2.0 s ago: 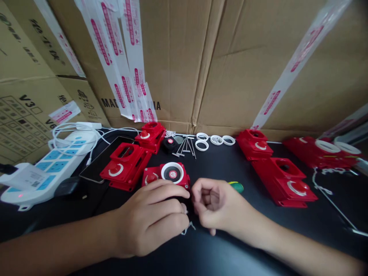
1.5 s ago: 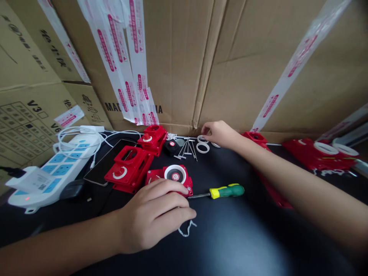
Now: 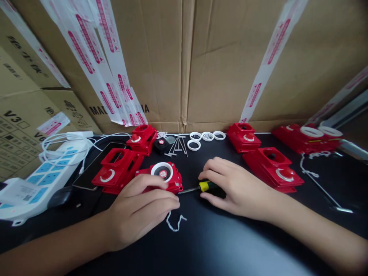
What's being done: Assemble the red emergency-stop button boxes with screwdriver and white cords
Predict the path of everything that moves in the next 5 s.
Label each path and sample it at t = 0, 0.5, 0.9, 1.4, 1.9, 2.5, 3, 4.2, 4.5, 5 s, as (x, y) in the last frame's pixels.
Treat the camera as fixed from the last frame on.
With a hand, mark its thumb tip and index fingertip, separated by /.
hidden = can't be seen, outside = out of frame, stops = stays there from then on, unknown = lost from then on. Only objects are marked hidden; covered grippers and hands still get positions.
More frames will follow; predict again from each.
green and yellow screwdriver: (208, 186) (208, 184) (208, 184) (208, 184) (220, 183) (213, 127) (196, 144) (202, 150) (197, 145) (200, 146)
short white cord: (175, 224) (181, 213) (169, 119) (161, 135) stops
red button box with white ring and black button: (159, 178) (159, 178) (159, 178) (159, 180) (161, 178) (171, 183) (173, 186) (172, 187) stops
left hand: (165, 202)/(178, 202) (165, 215)/(171, 219) (154, 200)/(166, 203) (162, 192)/(166, 169) (168, 189)/(167, 164) (170, 192)/(177, 174) (170, 197)/(178, 179) (169, 197)/(178, 178) (168, 196)/(178, 178) (168, 199)/(179, 181)
right hand: (203, 194)/(201, 185) (185, 209)/(189, 219) (167, 114)/(166, 119) (199, 155)/(201, 158) (221, 187)/(222, 179) (207, 108)/(211, 115) (189, 144)/(197, 140) (193, 145)/(195, 141) (179, 135)/(193, 136) (182, 137)/(200, 140)

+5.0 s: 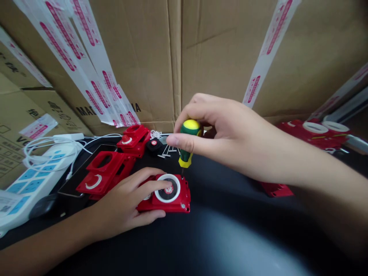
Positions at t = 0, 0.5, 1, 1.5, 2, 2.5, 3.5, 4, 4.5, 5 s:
green and yellow screwdriver: (187, 150) (182, 151) (179, 151) (181, 151) (188, 153) (179, 153) (185, 152) (186, 150) (182, 150) (189, 148)
left hand: (159, 205)/(170, 186) (162, 212)/(161, 174) (163, 211)/(165, 177) (162, 211)/(167, 185) (161, 210)/(169, 192) (160, 209)/(168, 192) stops
right hand: (164, 140)/(187, 142) (167, 149)/(183, 133) (177, 146)/(169, 137) (165, 158)/(185, 131) (173, 153)/(178, 148) (171, 151)/(168, 135) (181, 152)/(183, 139) (166, 152)/(182, 137) (190, 147)/(169, 142) (171, 140)/(186, 134)

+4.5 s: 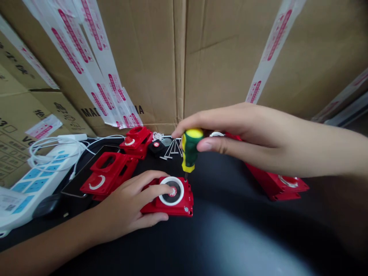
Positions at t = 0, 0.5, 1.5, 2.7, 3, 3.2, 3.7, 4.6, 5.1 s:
green and yellow screwdriver: (190, 153) (194, 152) (190, 154) (194, 154) (194, 157) (196, 157) (195, 157) (194, 154) (190, 152)
right hand: (197, 151)/(176, 146) (177, 144)/(191, 138) (200, 154)/(180, 153) (174, 148)/(184, 138) (204, 155)/(188, 156) (179, 150)/(202, 156) (177, 151)/(192, 151) (184, 153)/(187, 152) (189, 149)/(181, 143)

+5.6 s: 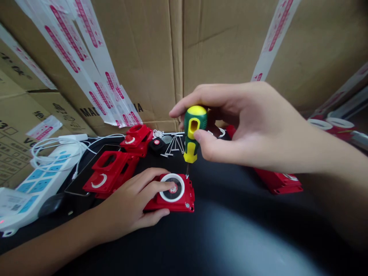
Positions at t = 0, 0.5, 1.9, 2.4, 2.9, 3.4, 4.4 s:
green and yellow screwdriver: (193, 140) (206, 145) (218, 214) (204, 230) (198, 231) (221, 136) (202, 178)
red button box with white ring and black button: (168, 193) (166, 196) (164, 200) (164, 197) (164, 196) (164, 197) (169, 188)
small metal screw: (187, 176) (164, 192) (168, 224) (174, 241) (177, 230) hidden hidden
left hand: (162, 201)/(172, 187) (159, 201)/(164, 185) (157, 213)/(168, 217) (163, 227)/(177, 229) (165, 226)/(172, 231) (159, 203)/(169, 184) (159, 200)/(172, 177)
right hand: (194, 136)/(176, 130) (214, 121)/(213, 121) (180, 219)/(189, 209) outside/(178, 238) (174, 245)/(178, 237) (199, 117)/(199, 121) (212, 115)/(242, 150)

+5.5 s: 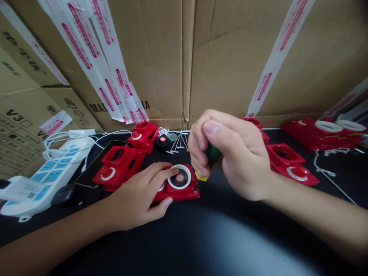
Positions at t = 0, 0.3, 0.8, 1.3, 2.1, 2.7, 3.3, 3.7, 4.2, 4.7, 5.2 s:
green and yellow screwdriver: (208, 163) (205, 164) (202, 160) (211, 171) (206, 163) (209, 163) (210, 165) (209, 162) (205, 161) (209, 166) (208, 166)
right hand: (198, 118)/(206, 149) (181, 145)/(206, 157) (181, 167)/(203, 143) (214, 187)/(186, 168) (203, 182)/(189, 137) (195, 175)/(205, 150) (211, 172)/(196, 155) (198, 177)/(192, 147) (212, 171)/(188, 142) (204, 191)/(205, 152) (223, 165)/(195, 172)

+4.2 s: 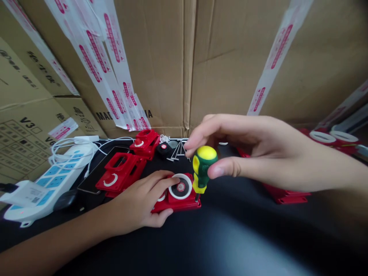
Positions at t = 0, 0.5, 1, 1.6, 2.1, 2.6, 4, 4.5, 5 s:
green and yellow screwdriver: (202, 171) (206, 176) (205, 176) (208, 173) (209, 179) (208, 182) (209, 180) (210, 173) (208, 183)
right hand: (208, 180)/(187, 154) (201, 197)/(203, 163) (218, 174)/(193, 181) (187, 174)/(195, 158) (195, 194)/(198, 174) (208, 209)/(194, 183) (212, 203)/(187, 172) (200, 200)/(177, 164) (206, 210)/(179, 194)

